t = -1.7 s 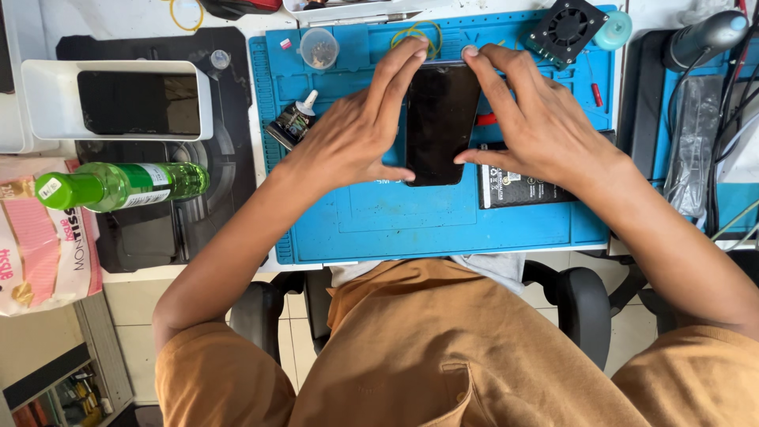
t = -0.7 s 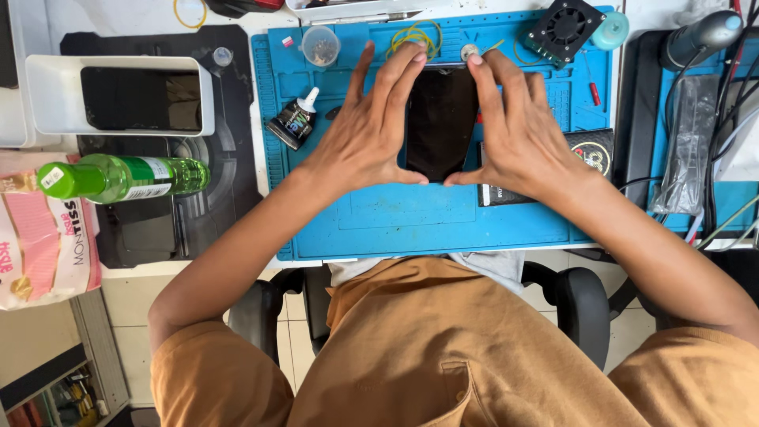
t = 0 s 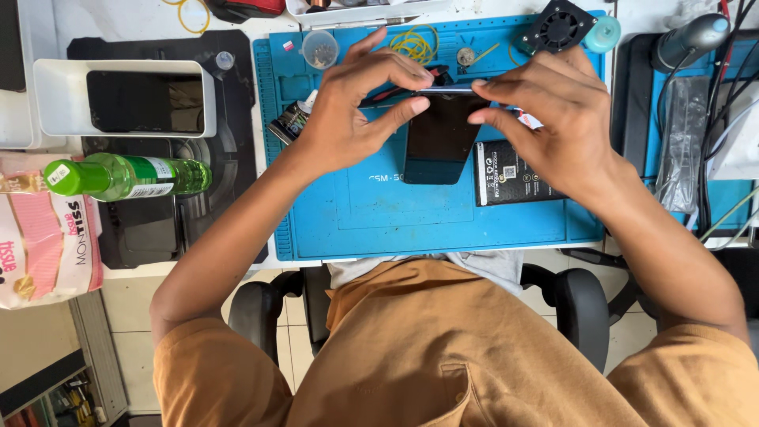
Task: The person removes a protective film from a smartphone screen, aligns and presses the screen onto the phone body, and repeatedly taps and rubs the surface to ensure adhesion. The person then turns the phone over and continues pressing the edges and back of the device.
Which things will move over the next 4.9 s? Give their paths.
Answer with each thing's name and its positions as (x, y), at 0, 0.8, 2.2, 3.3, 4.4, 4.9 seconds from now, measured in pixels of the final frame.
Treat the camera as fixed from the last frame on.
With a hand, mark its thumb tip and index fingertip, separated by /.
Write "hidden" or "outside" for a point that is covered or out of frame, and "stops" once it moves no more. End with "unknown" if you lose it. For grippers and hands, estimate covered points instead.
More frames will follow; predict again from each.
left hand: (424, 105)/(416, 93) (438, 106)/(423, 102) (417, 198)/(447, 85) (420, 188)/(414, 60) (442, 105)/(429, 97) (441, 104)/(433, 93)
right hand: (473, 119)/(482, 87) (466, 107)/(487, 96) (453, 188)/(478, 88) (453, 178)/(492, 56) (467, 106)/(501, 35) (465, 102)/(482, 59)

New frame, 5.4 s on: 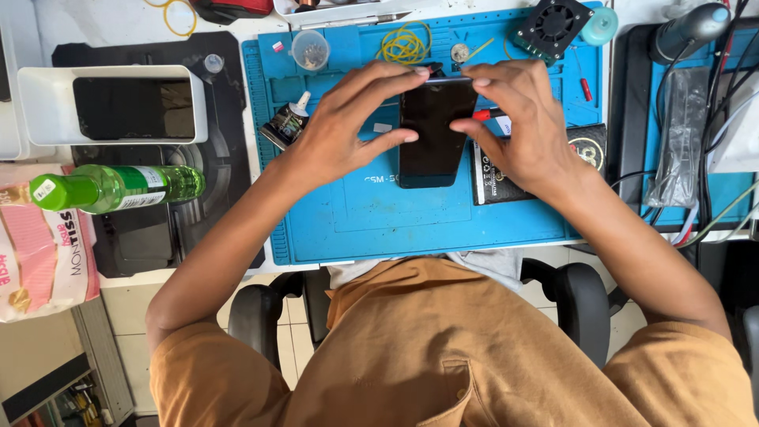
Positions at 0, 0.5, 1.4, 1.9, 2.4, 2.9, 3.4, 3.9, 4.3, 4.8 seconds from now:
black smartphone with blue frame: (434, 132) (431, 124) (429, 126) (435, 130) (440, 149) (438, 152) (437, 144) (430, 120) stops
left hand: (416, 147)/(422, 78) (409, 194)/(401, 60) (425, 195)/(406, 64) (414, 166)/(412, 71) (424, 121)/(411, 111) (428, 121)/(417, 116) (420, 133)/(431, 92) (408, 184)/(409, 58) (422, 194)/(413, 57) (422, 193)/(408, 55)
right hand: (450, 124)/(477, 81) (436, 185)/(456, 90) (432, 189)/(460, 83) (456, 163)/(495, 70) (480, 111)/(504, 62) (464, 117)/(477, 90) (464, 118)/(475, 99) (445, 181)/(465, 80) (434, 191)/(463, 76) (436, 191)/(462, 73)

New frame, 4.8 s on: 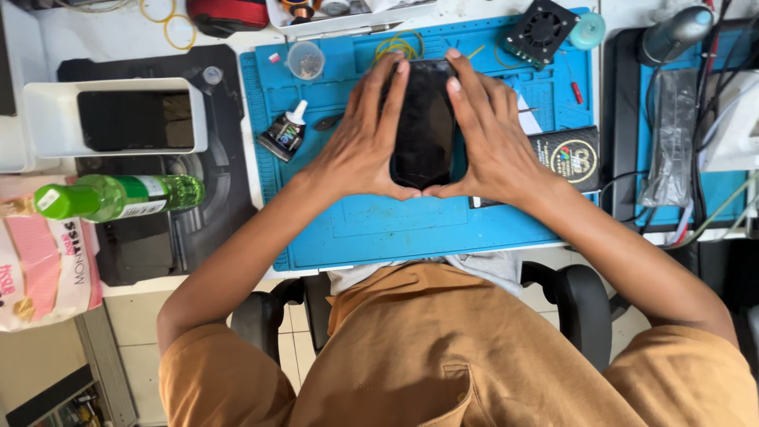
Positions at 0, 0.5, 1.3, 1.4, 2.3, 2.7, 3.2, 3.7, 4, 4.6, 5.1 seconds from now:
black smartphone with blue frame: (423, 126) (427, 134) (429, 146) (426, 144) (422, 128) (424, 127) (423, 128) (428, 131) (434, 136) (437, 151) (438, 145)
left hand: (418, 198)/(401, 65) (411, 155)/(407, 76) (414, 103)/(401, 100) (411, 101)/(402, 98) (405, 166)/(395, 59) (413, 196)/(403, 65) (417, 201)/(402, 68) (413, 192)/(398, 63) (414, 153)/(416, 81) (426, 112)/(413, 105) (407, 153)/(421, 95)
right hand: (431, 196)/(452, 81) (443, 168)/(472, 66) (443, 98)/(462, 67) (447, 97)/(460, 72) (445, 159)/(453, 77) (443, 192)/(444, 79) (439, 198)/(439, 79) (448, 188)/(450, 84) (458, 158)/(470, 85) (457, 108)/(481, 92) (452, 149)/(469, 120)

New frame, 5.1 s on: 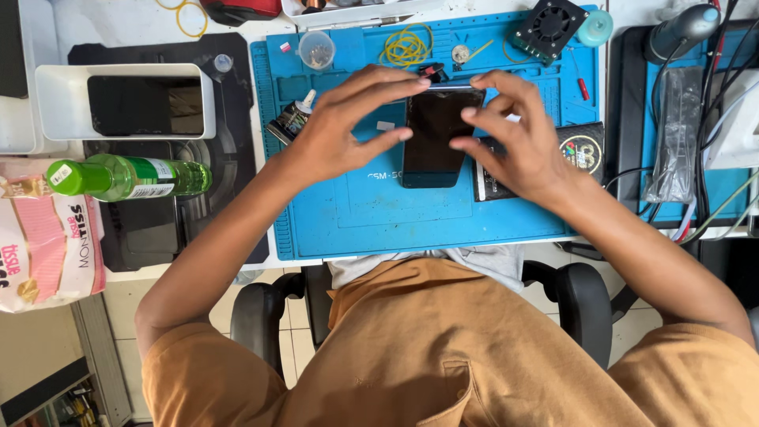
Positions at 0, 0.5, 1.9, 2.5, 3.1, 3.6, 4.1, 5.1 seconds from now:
black smartphone with blue frame: (440, 135) (435, 125) (482, 135) (481, 127) (475, 131) (469, 129) (471, 127) (444, 137)
left hand: (409, 143)/(424, 84) (411, 186)/(407, 65) (462, 194)/(445, 130) (468, 168)/(438, 158) (464, 153)/(438, 83) (453, 139)/(426, 58) (447, 126)/(430, 56) (447, 106)/(420, 37)
right hand: (453, 141)/(470, 110) (445, 180)/(450, 113) (489, 173)/(535, 59) (496, 164)/(532, 67) (495, 164)/(519, 75) (490, 164)/(507, 77) (494, 169)/(519, 78) (464, 183)/(490, 128)

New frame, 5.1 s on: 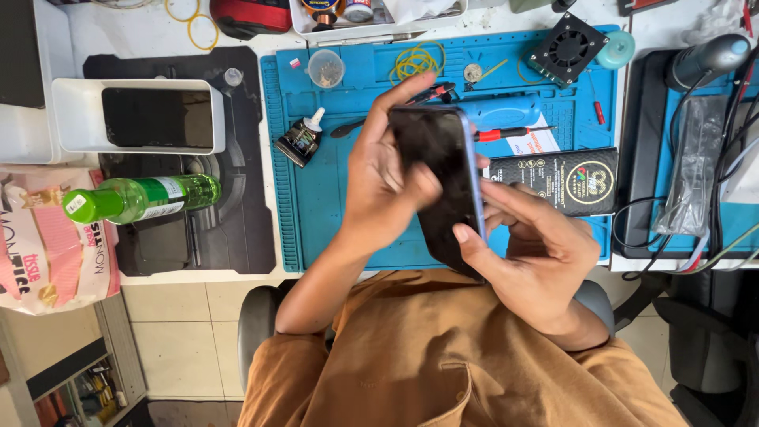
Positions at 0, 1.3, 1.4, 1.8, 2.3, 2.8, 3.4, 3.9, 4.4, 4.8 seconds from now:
black smartphone with blue frame: (441, 187) (425, 182) (425, 180) (433, 137) (443, 115) (431, 129) (441, 148) (460, 151) (459, 165) (455, 177)
left hand: (443, 164)/(420, 84) (398, 111)/(417, 126) (388, 103)/(416, 122) (388, 139)/(405, 90) (477, 199)/(397, 98) (446, 182)/(359, 96) (430, 178)/(373, 96) (416, 156)/(388, 102) (403, 149)/(391, 122) (390, 148)/(387, 141)
right hand: (460, 230)/(490, 178) (459, 235)/(518, 164) (465, 234)/(526, 154) (507, 175)/(510, 127) (492, 177)/(490, 119) (461, 214)/(470, 128) (466, 229)/(479, 141) (462, 231)/(513, 155) (458, 243)/(517, 173) (456, 243)/(516, 183)

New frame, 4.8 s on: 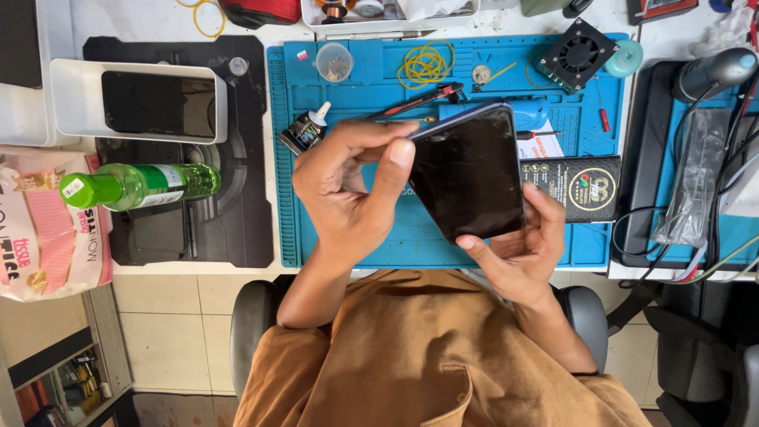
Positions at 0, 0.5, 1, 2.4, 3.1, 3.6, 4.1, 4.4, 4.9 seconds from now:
black smartphone with blue frame: (467, 173) (457, 160) (455, 163) (477, 169) (457, 172) (457, 179) (464, 186) stops
left hand: (406, 141)/(403, 133) (387, 160)/(468, 83) (414, 136)/(481, 98) (447, 138)/(514, 123) (417, 141)/(494, 126) (419, 161)/(487, 135) (432, 164)/(489, 135) (431, 166)/(496, 136) (431, 164)/(498, 133)
right hand: (462, 241)/(526, 182) (441, 229)/(480, 152) (445, 184)/(579, 91) (469, 179)/(637, 126) (437, 204)/(596, 143) (467, 180)/(630, 127) (488, 154)/(645, 109) (507, 147)/(644, 99) (510, 146)/(606, 93)

